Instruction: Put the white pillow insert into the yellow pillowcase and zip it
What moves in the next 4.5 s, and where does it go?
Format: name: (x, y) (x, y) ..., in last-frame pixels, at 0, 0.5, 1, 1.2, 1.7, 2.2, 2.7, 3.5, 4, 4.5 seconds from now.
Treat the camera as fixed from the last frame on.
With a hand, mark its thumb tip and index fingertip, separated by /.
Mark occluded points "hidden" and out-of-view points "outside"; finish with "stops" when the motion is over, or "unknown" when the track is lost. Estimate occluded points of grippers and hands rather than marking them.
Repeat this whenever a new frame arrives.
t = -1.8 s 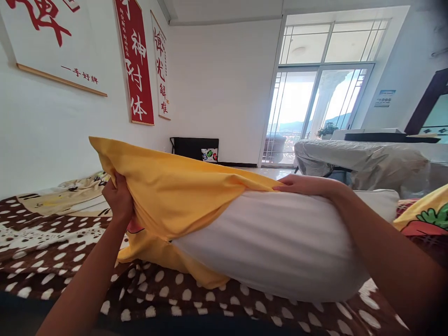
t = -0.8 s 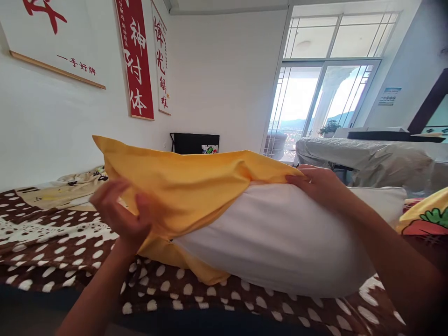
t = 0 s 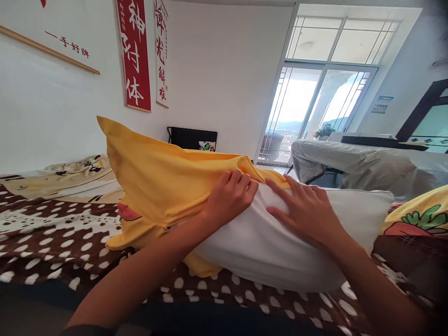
white pillow insert: (280, 241) (281, 234) (286, 229) (277, 228) (273, 225) (261, 224) (247, 207) (260, 228) (256, 227) (256, 220)
yellow pillowcase: (171, 189) (175, 185) (174, 186) (181, 185) (182, 185) (178, 185) (172, 202) (171, 223) (166, 221) (184, 234)
left hand: (246, 183)/(243, 187) (235, 183)/(234, 186) (248, 184)/(250, 185) (246, 196)/(247, 197) (193, 208)/(196, 208) (224, 211)/(228, 206) (222, 223)/(216, 224) (227, 236)/(222, 238) (225, 270)/(223, 270) (241, 230)/(229, 232)
right hand: (269, 205)/(270, 180) (238, 212)/(245, 185) (229, 215)/(228, 206) (236, 201)/(234, 200) (240, 196)/(239, 195) (240, 210)/(238, 195) (238, 223)/(228, 215) (236, 268)/(230, 267) (248, 245)/(228, 235) (236, 242)/(236, 244)

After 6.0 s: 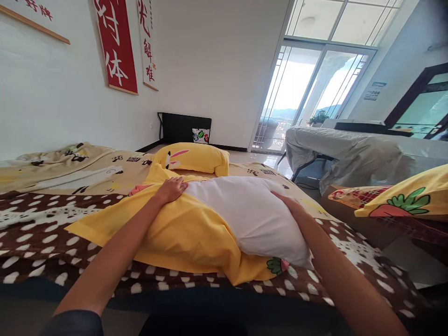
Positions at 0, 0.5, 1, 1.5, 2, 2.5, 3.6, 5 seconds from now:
white pillow insert: (245, 213) (303, 137) (226, 204) (229, 228) (235, 256) (235, 256) (235, 256) (226, 235)
yellow pillowcase: (178, 229) (162, 172) (244, 152) (225, 174) (239, 176) (234, 208) (235, 193) (226, 190)
left hand: (188, 183)/(184, 186) (172, 153)/(165, 170) unknown

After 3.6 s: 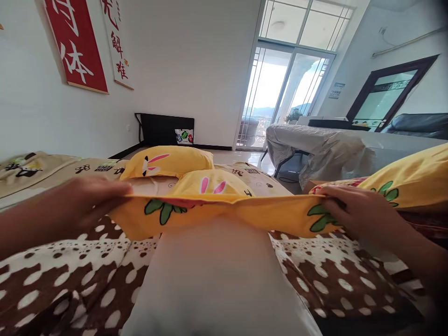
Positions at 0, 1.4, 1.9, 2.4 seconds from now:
white pillow insert: (218, 273) (214, 238) (209, 229) (204, 231)
yellow pillowcase: (217, 203) (210, 196) (204, 177) (200, 189)
right hand: (317, 199)/(313, 201) (235, 181)/(238, 185) (240, 161)/(240, 165) (238, 187)/(240, 190)

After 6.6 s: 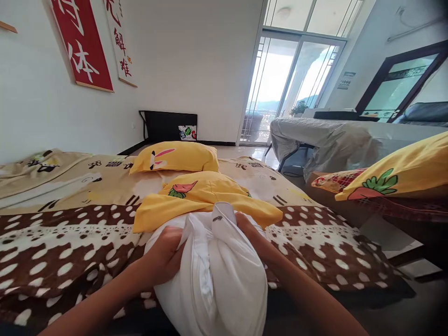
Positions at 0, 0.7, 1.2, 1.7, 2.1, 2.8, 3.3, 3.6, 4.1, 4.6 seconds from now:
white pillow insert: (214, 261) (216, 265) (219, 273) (216, 277) (217, 280) (215, 250) (218, 260) (230, 265) (226, 263) (232, 277)
left hand: (193, 243)/(183, 261) (216, 241)/(213, 246) (231, 222)/(247, 224) (246, 253)/(254, 253) (234, 233)/(215, 253) (230, 172)/(216, 189) (228, 183)/(216, 195) (238, 186)/(230, 200) (243, 195)/(231, 203) outside/(200, 254)
right hand: (223, 225)/(236, 232) (224, 240)/(243, 250) (231, 240)/(245, 253) (227, 251)/(222, 259) (240, 246)/(233, 240) outside/(216, 307) (242, 327)/outside (262, 288)/(304, 294) (270, 282)/(265, 268) (287, 316)/(277, 306)

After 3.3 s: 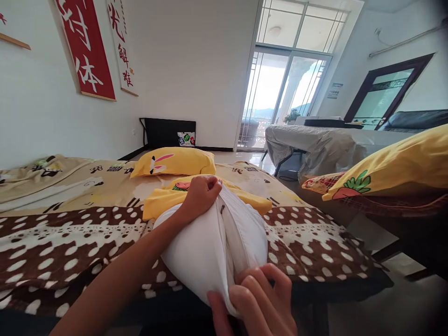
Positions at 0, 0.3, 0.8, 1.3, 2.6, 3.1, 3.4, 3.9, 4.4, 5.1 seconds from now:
white pillow insert: (210, 241) (220, 246) (217, 247) (221, 255) (220, 246) (231, 243) (239, 253) (240, 242) (236, 250) (234, 251)
left hand: (220, 181)/(210, 192) (229, 184)/(222, 196) (233, 192)/(223, 199) outside/(196, 238) (220, 205)/(223, 204) unknown
right hand: (225, 280)/(232, 311) (244, 261)/(274, 262) (253, 260)/(248, 248) (266, 286)/(256, 275) (262, 265)/(245, 248) (236, 205)/(233, 207) (252, 223)/(251, 227) (239, 211)/(239, 216) (230, 227)/(225, 203) (235, 230)/(221, 219)

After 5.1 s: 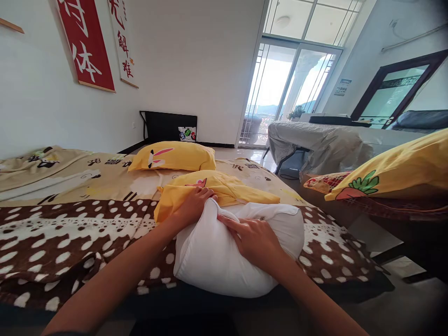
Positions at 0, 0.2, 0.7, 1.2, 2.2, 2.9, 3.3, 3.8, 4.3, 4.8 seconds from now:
white pillow insert: (231, 250) (231, 247) (230, 232) (229, 230) (231, 228) (238, 235) (235, 238) (239, 237) (236, 236) (252, 225)
yellow pillowcase: (206, 189) (206, 190) (202, 185) (201, 185) (202, 185) (201, 190) (199, 191) (198, 193) stops
left hand: (215, 206)/(215, 202) (214, 203)/(213, 202) (205, 189)/(207, 190) (209, 189)/(210, 190) (210, 190)/(208, 194) (214, 215)/(221, 207) (212, 207)/(215, 207) (223, 214)/(225, 214) (208, 209)/(212, 209) (209, 213)/(213, 209)
right hand: (233, 228)/(218, 216) (232, 223)/(220, 211) (230, 206)/(217, 199) (227, 205)/(214, 199) (229, 200)/(220, 196) (243, 203)/(240, 203) (235, 233)/(241, 208) (228, 218)/(230, 217) (236, 237)/(232, 218) (204, 249)/(212, 211)

